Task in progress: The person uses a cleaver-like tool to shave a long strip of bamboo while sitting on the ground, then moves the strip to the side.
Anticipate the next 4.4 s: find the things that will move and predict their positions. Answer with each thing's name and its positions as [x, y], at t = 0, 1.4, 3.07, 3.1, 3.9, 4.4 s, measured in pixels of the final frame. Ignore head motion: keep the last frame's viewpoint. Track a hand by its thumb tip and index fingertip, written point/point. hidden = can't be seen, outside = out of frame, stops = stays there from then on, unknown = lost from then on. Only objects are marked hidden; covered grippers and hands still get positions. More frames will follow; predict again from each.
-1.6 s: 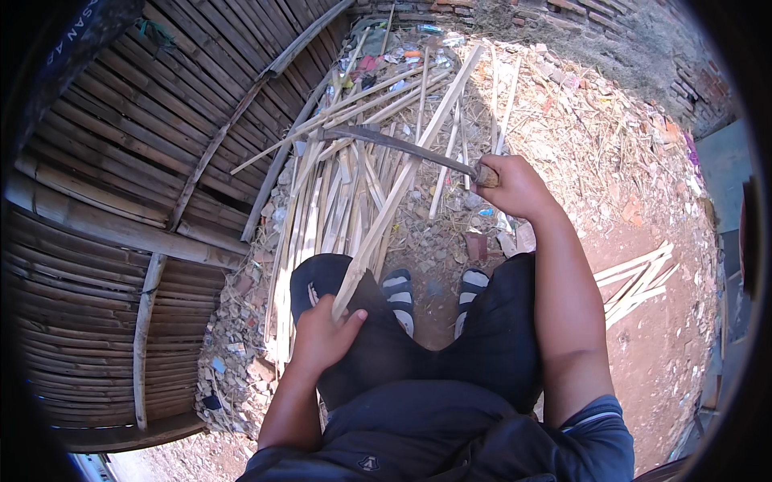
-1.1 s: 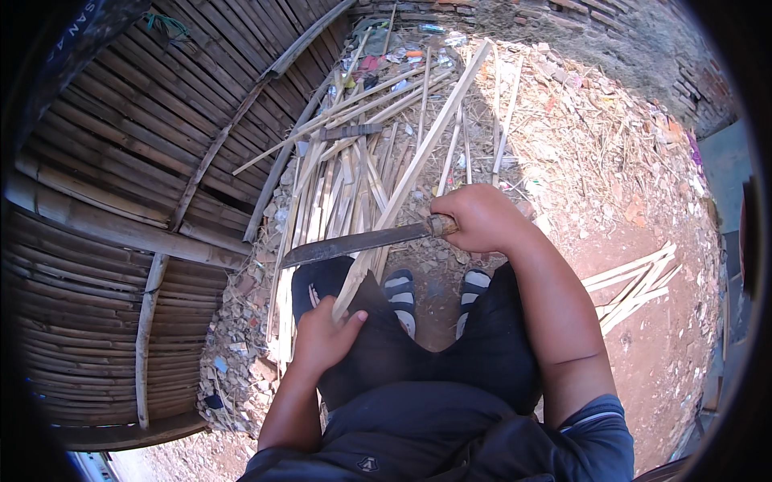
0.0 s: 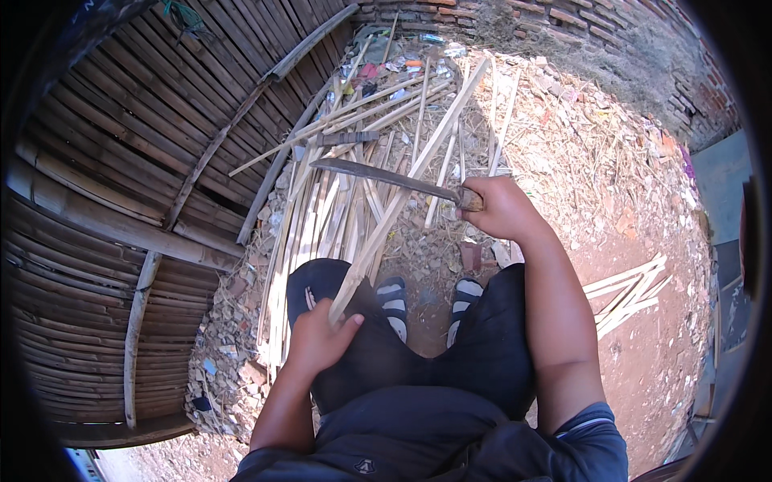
machete with wooden handle: [401, 181] [380, 228] [451, 135] [454, 131] [405, 176] [416, 159]
long bamboo strip: [409, 182] [405, 187] [406, 185] [409, 186] [396, 173] [404, 177]
right hand: [462, 213]/[467, 197] [451, 237]/[452, 217] [486, 191]/[493, 176] [491, 187]/[498, 173] [470, 209]/[475, 195] [488, 196]/[489, 183]

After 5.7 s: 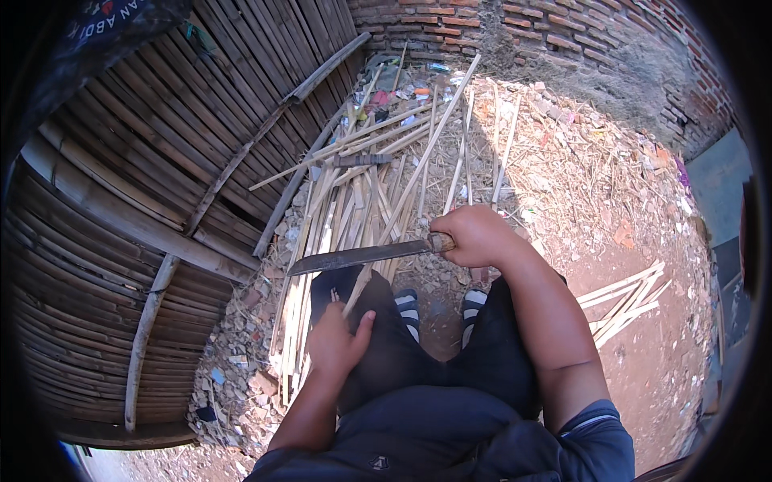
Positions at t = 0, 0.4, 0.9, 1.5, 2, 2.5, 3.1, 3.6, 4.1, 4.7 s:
machete with wooden handle: [374, 253] [384, 199] [413, 173] [400, 185] [399, 177] [415, 163] [417, 163] [427, 149] [406, 189] [396, 205]
long bamboo strip: [411, 182] [408, 183] [411, 187] [405, 192] [394, 187] [395, 184] [399, 190] [395, 188] [400, 192] [402, 195]
left hand: [369, 316]/[341, 308] [364, 319]/[336, 311] [364, 314]/[340, 309] [361, 312]/[337, 311] [358, 311]/[335, 315] [361, 326]/[342, 325] stops
right hand: [447, 256]/[441, 237] [447, 226]/[449, 206] [464, 211]/[469, 196] [456, 220]/[457, 205] [448, 215]/[455, 200] [468, 208]/[467, 194] [461, 204]/[469, 190] [468, 194]/[479, 185] [459, 216]/[462, 198] [453, 224]/[457, 210]

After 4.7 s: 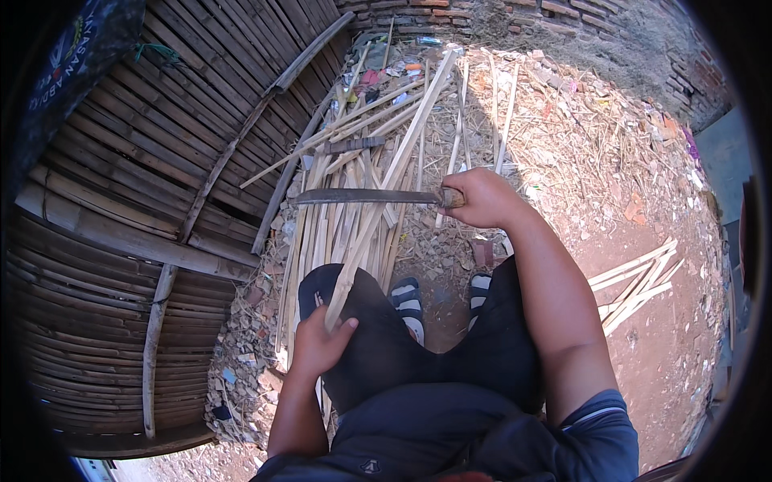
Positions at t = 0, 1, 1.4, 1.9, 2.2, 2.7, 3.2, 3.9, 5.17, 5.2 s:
machete with wooden handle: [381, 196] [375, 230] [429, 130] [390, 182] [383, 195] [422, 132] [402, 146] [434, 125] [433, 121] [441, 118]
right hand: [445, 213]/[449, 196] [442, 234]/[438, 214] [466, 182]/[473, 165] [455, 206]/[455, 188] [455, 211]/[450, 192] [472, 180]/[476, 161] [466, 187]/[464, 168] [483, 168]/[488, 145] [482, 175]/[482, 152] [487, 170]/[489, 147]

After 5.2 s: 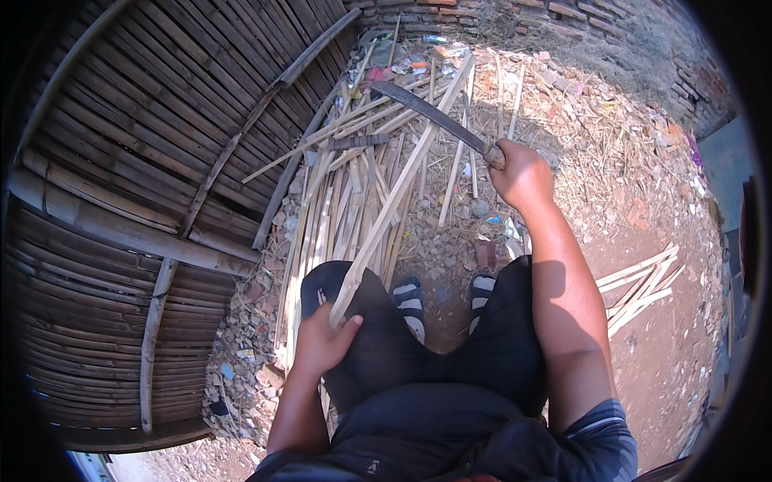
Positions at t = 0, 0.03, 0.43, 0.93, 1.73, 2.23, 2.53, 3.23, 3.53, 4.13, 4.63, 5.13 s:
machete with wooden handle: [442, 119] [450, 117] [371, 250] [386, 204] [368, 257] [379, 245] [427, 145] [424, 144] [373, 257] [374, 243] [404, 176] [431, 137]
right hand: [489, 176]/[490, 153] [494, 171]/[497, 148] [450, 234]/[431, 218] [464, 213]/[451, 193] [443, 243]/[431, 230] [448, 245]/[443, 224] [474, 192]/[481, 172] [475, 190]/[482, 173] [447, 245]/[437, 226] [447, 238]/[442, 219] [463, 208]/[465, 186] [473, 185]/[480, 169]

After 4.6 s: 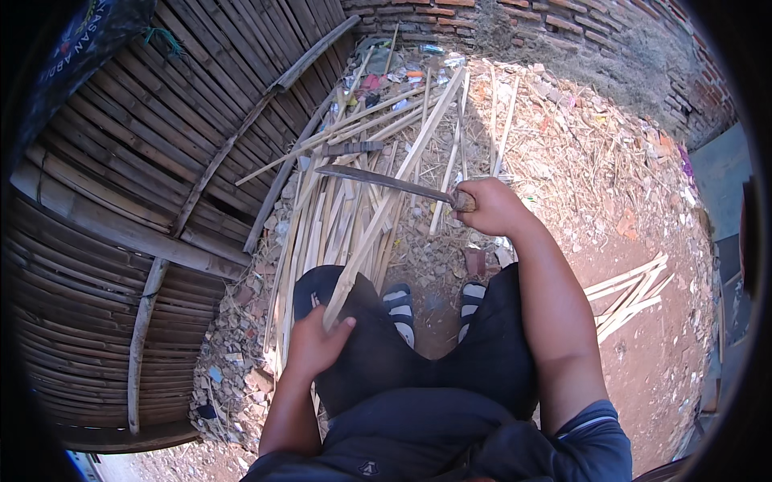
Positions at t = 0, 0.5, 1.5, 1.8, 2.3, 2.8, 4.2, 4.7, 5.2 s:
machete with wooden handle: [397, 183] [425, 145] [365, 240] [413, 158] [397, 176] [364, 253] [364, 252] [369, 218] [408, 157]
right hand: [455, 215]/[457, 194] [465, 193]/[473, 177] [440, 237]/[433, 222] [468, 199]/[473, 185] [457, 209]/[458, 192] [439, 243]/[428, 228] [443, 240]/[432, 224] [441, 225]/[438, 208] [460, 200]/[463, 182]

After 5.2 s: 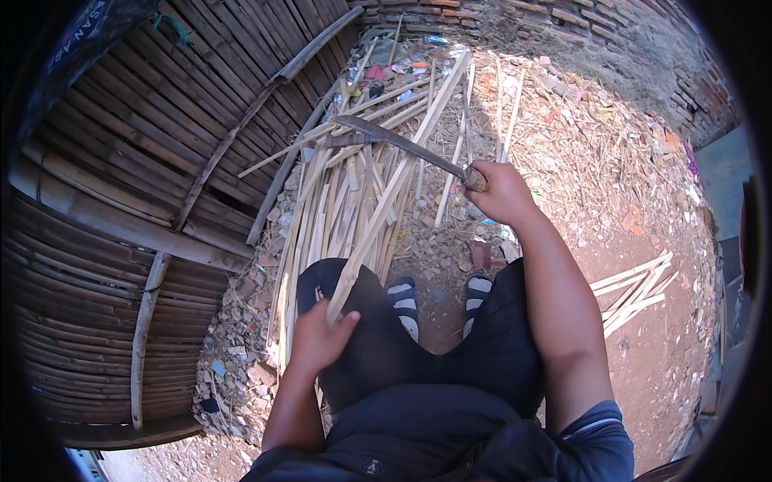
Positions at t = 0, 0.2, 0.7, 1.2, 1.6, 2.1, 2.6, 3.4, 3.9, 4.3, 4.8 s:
machete with wooden handle: [414, 148] [364, 247] [412, 146] [420, 146] [370, 230] [395, 179] [399, 164] [401, 159] [406, 153] [366, 239] [375, 208]
right hand: [467, 192]/[470, 174] [440, 234]/[434, 219] [466, 191]/[469, 176] [471, 192]/[473, 176] [444, 232]/[440, 213] [459, 207]/[459, 189] [452, 204]/[455, 184] [458, 198]/[462, 181] [461, 196]/[461, 178] [438, 233]/[435, 216] [449, 220]/[442, 201]

